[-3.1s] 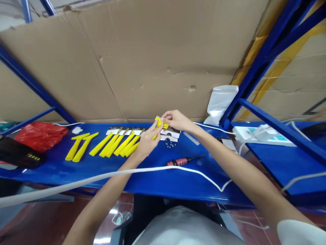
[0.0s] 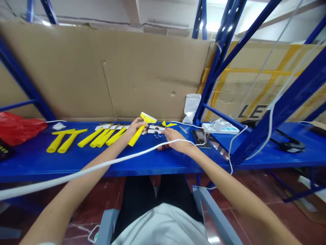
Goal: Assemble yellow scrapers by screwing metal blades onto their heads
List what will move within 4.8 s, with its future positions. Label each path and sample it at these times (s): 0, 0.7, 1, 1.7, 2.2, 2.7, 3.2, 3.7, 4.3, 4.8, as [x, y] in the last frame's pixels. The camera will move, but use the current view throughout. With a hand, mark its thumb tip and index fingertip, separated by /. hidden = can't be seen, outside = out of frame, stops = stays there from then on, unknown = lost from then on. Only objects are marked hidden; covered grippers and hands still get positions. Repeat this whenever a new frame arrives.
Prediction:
yellow scraper with metal blade: [141, 129] [144, 127] [149, 124] [150, 128] [152, 129] stops
small metal screw: hidden hidden [164, 125] [175, 112] [164, 122] [162, 123] [162, 124] [163, 124] hidden hidden
left hand: [147, 124]/[143, 120] [148, 123]/[146, 117] [153, 120]/[149, 116] [154, 123]/[151, 120] [157, 124]/[153, 121] [157, 125]/[154, 121] stops
right hand: [166, 136]/[159, 135] [159, 137]/[159, 134] [163, 127]/[163, 129] [176, 113]/[175, 113] [163, 123]/[165, 123] [162, 125]/[163, 124] [162, 124]/[164, 124] [162, 125]/[165, 122] [164, 126]/[167, 122] [164, 124]/[165, 121]

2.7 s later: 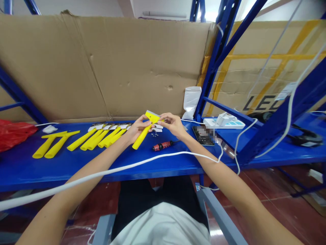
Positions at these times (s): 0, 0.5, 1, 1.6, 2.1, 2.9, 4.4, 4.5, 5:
yellow scraper with metal blade: [147, 129] [148, 130] [148, 129] [149, 130] [149, 129] [136, 136] [139, 150] [140, 150] [145, 151]
small metal screw: hidden hidden hidden hidden hidden [158, 135] [160, 119] [160, 119] [148, 134]
left hand: [152, 123]/[149, 119] [153, 124]/[150, 119] [154, 123]/[151, 119] [156, 125]/[151, 120] [154, 123]/[150, 119] [136, 125]/[129, 124] [137, 139]/[131, 138] [138, 139]/[131, 138] [146, 140]/[139, 138]
right hand: [157, 122]/[159, 121] [157, 122]/[160, 121] [157, 123]/[161, 119] [160, 124]/[163, 120] [160, 122]/[161, 118] [159, 136]/[157, 134] [162, 118]/[159, 118] [162, 118]/[160, 119] [150, 134]/[148, 135]

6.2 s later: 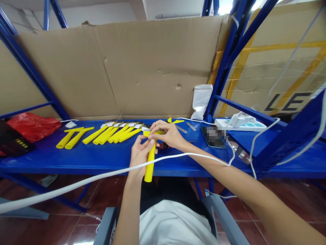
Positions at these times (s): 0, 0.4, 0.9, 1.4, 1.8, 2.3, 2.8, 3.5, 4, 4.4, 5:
yellow scraper with metal blade: [152, 151] [152, 152] [152, 151] [145, 147] [141, 147] [142, 146] [146, 147] [147, 148] stops
red and black screwdriver: [162, 146] [162, 146] [162, 146] [162, 146] [163, 145] [172, 126] [196, 127] [193, 130] [193, 131] [191, 130] [191, 129]
left hand: [157, 140]/[147, 139] [157, 141]/[147, 139] [157, 140]/[148, 138] [145, 137]/[138, 136] [138, 137]/[133, 137] [140, 137]/[135, 136] [147, 137]/[139, 136] [148, 138]/[140, 136] [151, 138]/[142, 136] stops
right hand: [149, 136]/[151, 135] [148, 138]/[152, 135] [150, 135]/[153, 132] [157, 123]/[155, 121] [160, 154]/[159, 146] [169, 132]/[168, 126] [189, 136]/[204, 125] [185, 139]/[200, 126] [184, 141]/[200, 126] [181, 139]/[192, 122] [179, 136]/[193, 121]

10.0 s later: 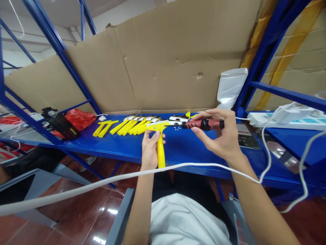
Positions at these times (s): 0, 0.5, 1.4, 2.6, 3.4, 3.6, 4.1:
right hand: [191, 132]/[205, 113] [192, 132]/[205, 112] [191, 131]/[204, 116] [190, 131]/[198, 120] [189, 134]/[200, 117] [189, 134]/[199, 120] [188, 135]/[198, 121]

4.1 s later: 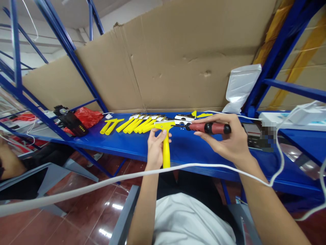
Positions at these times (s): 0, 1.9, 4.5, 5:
yellow scraper with metal blade: [166, 142] [164, 143] [180, 132] [181, 135]
red and black screwdriver: [205, 127] [271, 193] hidden hidden
left hand: [169, 130]/[160, 130] [165, 135]/[160, 125] [187, 127]/[185, 127] [189, 129]/[188, 129]
right hand: [195, 134]/[207, 120] [254, 187]/[238, 172] unknown

